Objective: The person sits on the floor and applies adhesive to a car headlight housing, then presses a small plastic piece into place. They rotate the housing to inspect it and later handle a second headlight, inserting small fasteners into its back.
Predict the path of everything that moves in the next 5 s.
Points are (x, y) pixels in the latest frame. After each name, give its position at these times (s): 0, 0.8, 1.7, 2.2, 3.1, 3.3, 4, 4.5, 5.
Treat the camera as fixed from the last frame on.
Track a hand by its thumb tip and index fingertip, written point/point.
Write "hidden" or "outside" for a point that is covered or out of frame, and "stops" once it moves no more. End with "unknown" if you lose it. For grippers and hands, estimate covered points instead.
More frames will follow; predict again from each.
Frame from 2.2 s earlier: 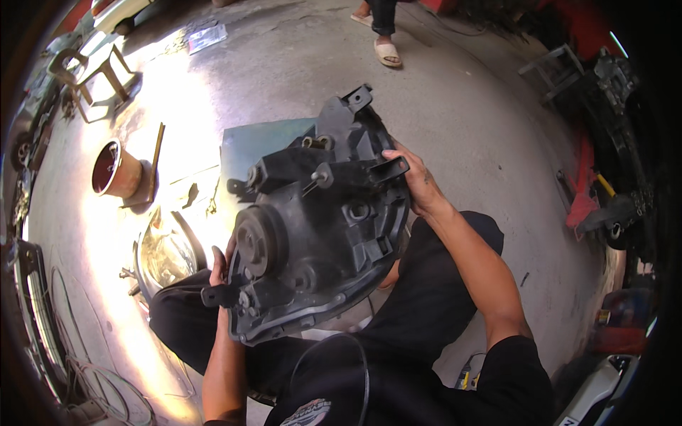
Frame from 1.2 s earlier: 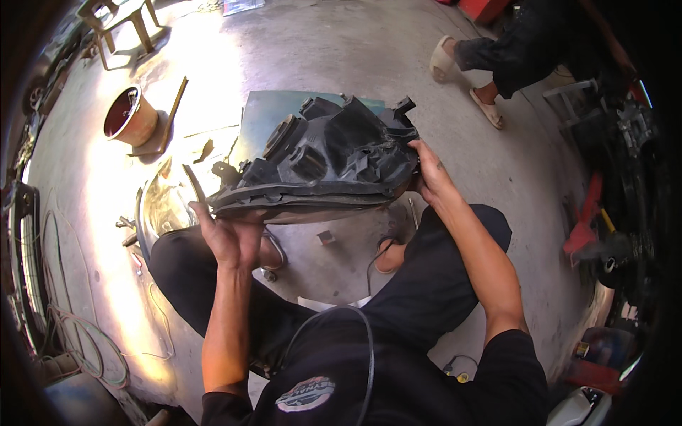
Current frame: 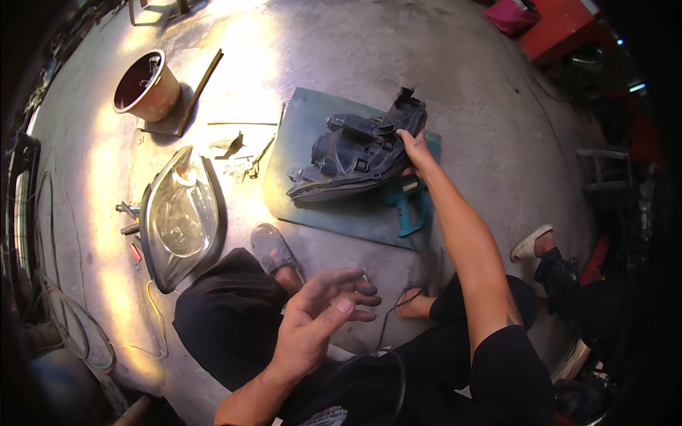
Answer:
black headlight assembly with mounting tabs: (357, 152) (326, 99) (321, 105) stops
dusty gray headlight assembly: (181, 218) (181, 218) (175, 221) (191, 211) (231, 216) (233, 217) (206, 197) (345, 202) (333, 191)
left hand: (348, 299)/(356, 273) (319, 291)/(316, 242) (155, 233)/(136, 223) (184, 244)/(158, 232) (225, 269)/(207, 261) (202, 275)/(215, 270) (179, 271)/(168, 248) (283, 228)/(283, 205) (281, 208)/(290, 211)
right hand: (399, 132)/(417, 135) (359, 116)/(368, 115) (424, 207)/(418, 199) (283, 228)/(279, 217) (228, 227)/(243, 202) (221, 226)/(238, 200) (228, 229)/(244, 193) (358, 231)/(378, 213) (361, 208)/(384, 197)

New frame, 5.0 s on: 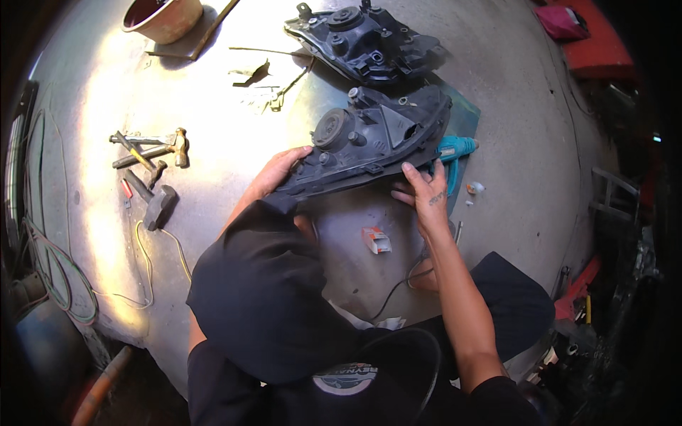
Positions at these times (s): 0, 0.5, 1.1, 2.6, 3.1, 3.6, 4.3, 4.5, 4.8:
dusty gray headlight assembly: (368, 141) (378, 152) (382, 171) (380, 162) (375, 155) (377, 155) (375, 157) (372, 153) (373, 147)
small gray plastic mounting bracket: hidden hidden hidden hidden hidden hidden (257, 109) (257, 119) (265, 134)
left hand: (312, 148)/(319, 154) (291, 177)/(299, 173) (307, 213)/(311, 191) (298, 223)/(296, 221) (271, 111)/(267, 99) (251, 142)/(251, 131) (260, 116)/(255, 104) (260, 118)/(258, 115) (264, 136)/(264, 130)
right hand: (408, 165)/(427, 159) (420, 173)/(432, 159) (424, 191)/(428, 174) (420, 174)/(441, 161) (418, 165)/(441, 154) (420, 164)/(441, 153) (420, 164)/(441, 153) (417, 158)/(439, 147) (415, 150)/(438, 145)

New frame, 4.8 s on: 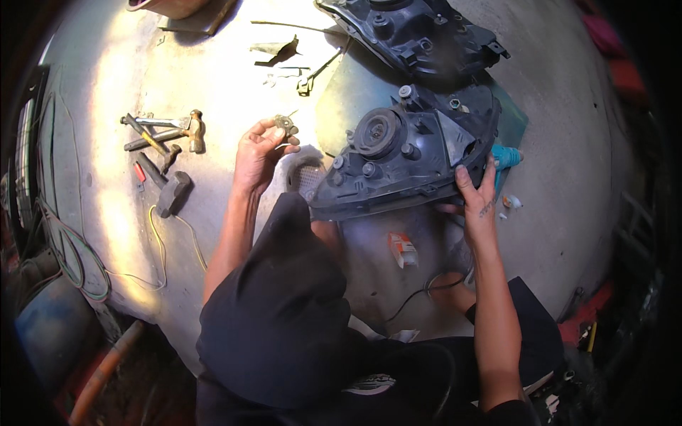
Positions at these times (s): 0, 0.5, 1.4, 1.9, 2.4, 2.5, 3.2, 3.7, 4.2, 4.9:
dusty gray headlight assembly: (410, 151) (407, 150) (409, 157) (411, 159) (415, 145) (416, 142) (422, 142) (422, 138) (425, 141) (430, 146)
small gray plastic mounting bracket: (285, 127) (326, 179) (346, 188) (334, 179) (361, 163) (364, 155) (395, 144) (386, 138) (386, 141) (389, 154)
left hand: (283, 131)/(282, 121) (325, 179)/(329, 167) (341, 182)/(348, 172) (329, 172)/(331, 160) (353, 152)/(349, 141) (358, 147)/(354, 136) (378, 148)/(381, 132) (375, 138)/(378, 140) (368, 140)/(369, 143) (370, 150)/(370, 154)
right hand: (461, 165)/(483, 155) (460, 160)/(487, 151) (461, 167)/(486, 155) (456, 170)/(485, 159) (451, 163)/(482, 150) (449, 161)/(484, 149) (441, 155)/(479, 146) (443, 153)/(482, 144) (441, 155)/(484, 143) (439, 164)/(483, 149)

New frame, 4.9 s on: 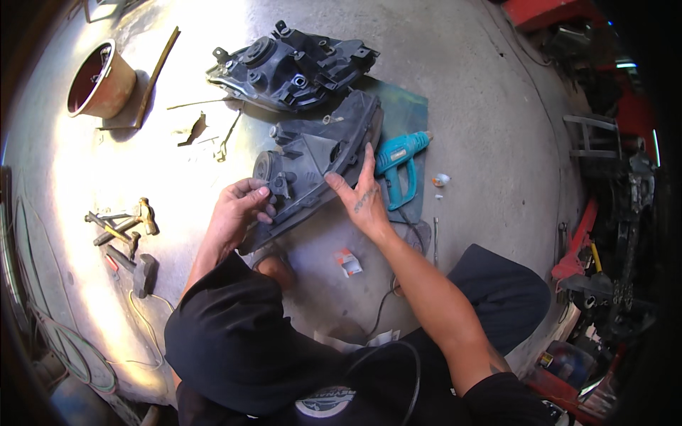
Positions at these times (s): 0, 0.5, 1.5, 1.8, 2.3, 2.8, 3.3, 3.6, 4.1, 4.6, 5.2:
dusty gray headlight assembly: (318, 165) (307, 173) (307, 178) stops
small gray plastic mounting bracket: (279, 185) (251, 192) (196, 185) (214, 208) stops
small dark plastic fragment: hidden hidden hidden hidden (198, 170) (200, 172) (200, 211) (210, 215) stops
left hand: (265, 188)/(268, 191) (245, 190)/(249, 192) (203, 183)/(192, 181) (200, 159)/(186, 151) (190, 168)/(193, 167) (194, 172)/(196, 171) (195, 202)/(193, 199) (215, 216)/(208, 208) (212, 211)/(208, 205) (213, 209)/(209, 205) (215, 214)/(212, 210)
right hand: (326, 176)/(371, 147) (337, 175)/(376, 149) (346, 178)/(380, 150) stops

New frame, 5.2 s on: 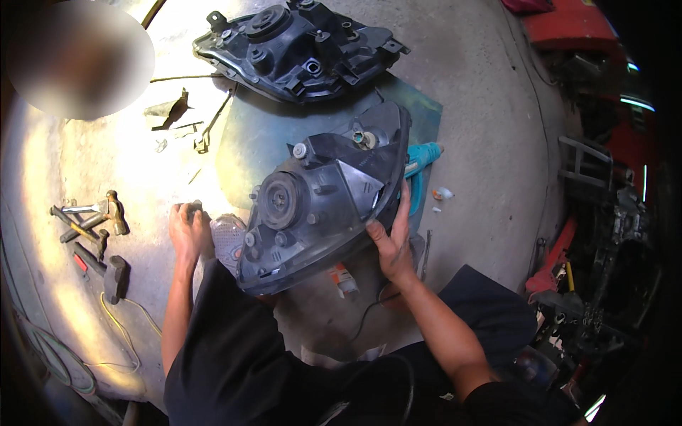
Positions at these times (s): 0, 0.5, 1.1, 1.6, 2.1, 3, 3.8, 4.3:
dusty gray headlight assembly: (325, 202) (327, 205) (317, 195) (313, 185) (313, 184) (313, 190) (313, 186) (312, 183)
small gray plastic mounting bracket: (197, 206) (197, 206) (197, 206) (197, 206) (197, 206) (192, 225) (215, 251) (224, 246)
small dark plastic fragment: (191, 211) (187, 210) (177, 228) (191, 257) (196, 227) hidden hidden hidden
left hand: (197, 212)/(192, 206) (194, 209)/(191, 203) (193, 215)/(188, 205) (204, 246)/(200, 235) (207, 231)/(197, 218) (188, 226)/(189, 215) (208, 257)/(206, 249) (219, 256)/(218, 246)
right hand: (370, 223)/(405, 180) (367, 221)/(403, 180) (356, 203)/(402, 165) (359, 197)/(401, 163) (368, 192)/(406, 159) (370, 196)/(405, 161) unknown

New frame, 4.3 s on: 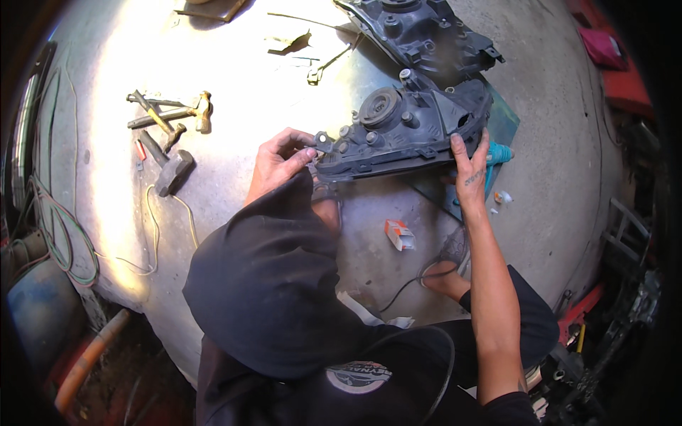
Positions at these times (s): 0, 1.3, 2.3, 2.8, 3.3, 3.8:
small gray plastic mounting bracket: (322, 142) (329, 151) (339, 151) (333, 149) (328, 143) (364, 123)
left hand: (312, 151)/(313, 143) (319, 158)/(326, 141) (334, 154)/(340, 138) (323, 150)/(327, 137) (323, 146)/(321, 121) (355, 120)/(352, 112)

